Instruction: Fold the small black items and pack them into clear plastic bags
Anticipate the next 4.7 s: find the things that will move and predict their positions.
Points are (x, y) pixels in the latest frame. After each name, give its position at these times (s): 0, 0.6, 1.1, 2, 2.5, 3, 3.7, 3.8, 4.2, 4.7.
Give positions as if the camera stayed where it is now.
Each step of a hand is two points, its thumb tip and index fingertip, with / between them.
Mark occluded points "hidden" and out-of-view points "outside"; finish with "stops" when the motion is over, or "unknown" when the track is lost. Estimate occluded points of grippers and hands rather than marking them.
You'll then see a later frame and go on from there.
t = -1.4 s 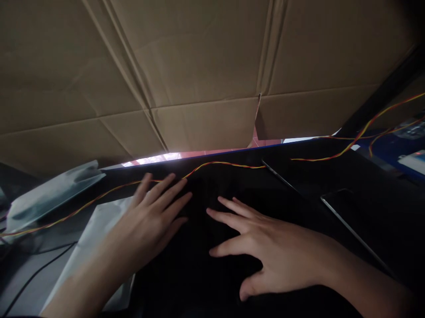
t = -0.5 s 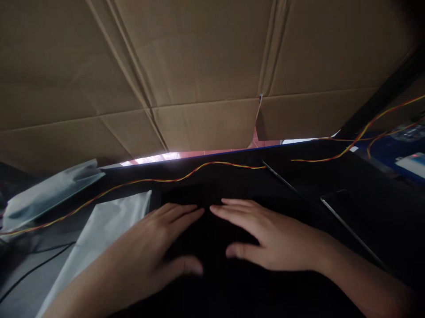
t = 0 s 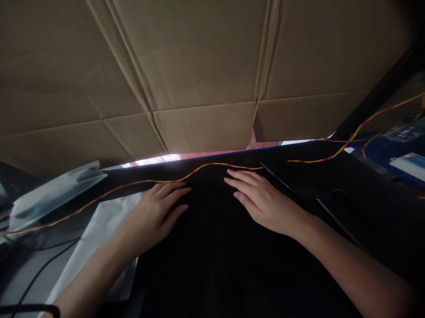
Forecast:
small black fabric garment: (214, 246) (212, 252) (214, 262) (223, 232) (224, 230) (224, 232) (208, 235) (207, 234) (205, 233) (217, 232)
left hand: (186, 206)/(192, 191) (161, 224)/(169, 225) unknown
right hand: (235, 195)/(223, 181) (246, 217)/(245, 214) (294, 303)/(275, 274) (262, 197)/(275, 196) (287, 221)/(287, 210) (291, 213)/(280, 196) (248, 281)/(228, 244) (242, 261)/(230, 253) (230, 233)/(222, 241) (258, 241)/(244, 244)

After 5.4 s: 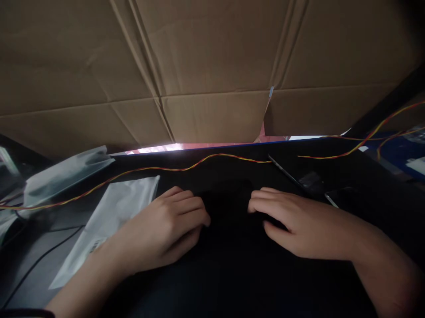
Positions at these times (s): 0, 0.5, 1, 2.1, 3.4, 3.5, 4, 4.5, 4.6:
small black fabric garment: (229, 223) (232, 223) (228, 225) (200, 232) (209, 224) stops
frosted plastic zip bag with barcode label: (112, 223) (112, 223) (112, 223) (112, 223) (121, 238) (120, 239) (173, 249) (163, 256) (165, 255)
left hand: (197, 222)/(207, 230) (216, 235)/(224, 237) (210, 255)/(211, 252) (181, 189)/(188, 188) (156, 197)/(132, 212) (152, 200)/(132, 217) (203, 212)/(192, 224) (186, 236)/(197, 238) (189, 228)/(193, 237)
right hand: (267, 223)/(248, 222) (261, 235)/(254, 233) (258, 240)/(256, 246) (194, 195)/(197, 199) (236, 213)/(238, 227) (254, 178)/(250, 202) (209, 239)/(199, 243) (218, 222)/(218, 228) (215, 228)/(211, 230)

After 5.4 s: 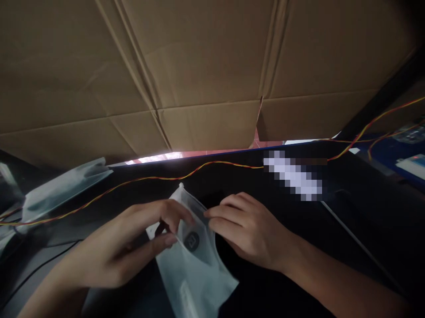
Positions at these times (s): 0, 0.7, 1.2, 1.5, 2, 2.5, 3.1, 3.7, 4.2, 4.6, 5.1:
small black fabric garment: (214, 201) (204, 232) (225, 189) (205, 231) (198, 241) (203, 252) (208, 247) (206, 260) (208, 269) (204, 273) (197, 248)
frosted plastic zip bag with barcode label: (191, 263) (152, 251) (168, 251) (170, 254) (171, 255) (187, 254) (201, 256) (199, 256) (201, 260) (204, 263) (194, 253)
left hand: (170, 233)/(179, 237) (157, 218)/(152, 234) (178, 218)/(181, 231) (184, 216)/(188, 234) (194, 266)/(205, 193) (202, 309)/(216, 195) (202, 271)/(210, 189) (196, 285)/(214, 196) (195, 301)/(218, 202) (197, 303)/(221, 204) (191, 284)/(209, 195)
right hand: (216, 226)/(209, 233) (221, 280)/(203, 242) (237, 202)/(224, 187) (211, 261)/(206, 246) (204, 290)/(191, 253) (204, 284)/(201, 265) (217, 276)/(207, 250) (215, 289)/(203, 267) (210, 294)/(194, 266) (190, 293)/(185, 267) (219, 244)/(209, 225)

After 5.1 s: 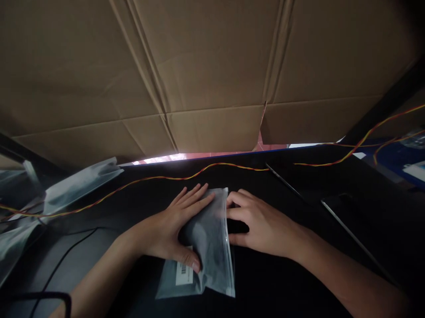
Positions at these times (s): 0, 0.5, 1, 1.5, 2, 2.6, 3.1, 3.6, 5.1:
small black fabric garment: (203, 243) (208, 245) (196, 262) (188, 253) (186, 234) (132, 245) (77, 256) (77, 256) hidden
frosted plastic zip bag with barcode label: (199, 247) (202, 241) (191, 258) (188, 250) (182, 232) (133, 242) (81, 252) stops
left hand: (196, 276)/(214, 194) (205, 231)/(213, 190) (214, 212)/(213, 222) (190, 188)/(188, 200) (202, 244)/(191, 194) unknown
right hand: (223, 240)/(213, 222) (227, 214)/(220, 218) (214, 213)/(222, 226) (210, 270)/(223, 271) (215, 228)/(232, 245) (222, 217)/(248, 230) (225, 225)/(247, 235) (221, 234)/(219, 193) (222, 226)/(223, 190)

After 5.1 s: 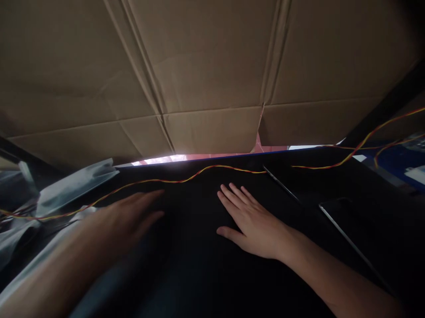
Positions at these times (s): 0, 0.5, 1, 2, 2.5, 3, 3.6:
small black fabric garment: hidden hidden hidden (186, 235) (194, 212) (202, 247) (200, 250)
frosted plastic zip bag with barcode label: (43, 252) (102, 233) (125, 225) (175, 239) (187, 213) (196, 244) (194, 250)
right hand: (215, 231)/(217, 194) (216, 231)/(218, 194) (215, 232)/(217, 195) (210, 271)/(204, 282) (201, 249)/(208, 254) (230, 198)/(229, 205) (215, 237)/(221, 227)

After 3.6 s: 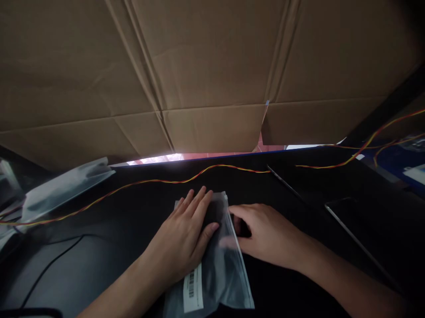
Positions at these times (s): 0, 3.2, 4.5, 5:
small black fabric garment: (209, 256) (226, 238) (213, 245) (212, 246)
frosted plastic zip bag with barcode label: (207, 258) (64, 247) stops
left hand: (214, 224)/(212, 195) (190, 252)/(201, 229) (156, 252)/(184, 205) (164, 283)/(190, 224)
right hand: (224, 241)/(230, 230) (289, 179)/(261, 173) (276, 297)/(278, 277) (243, 229)/(233, 217)

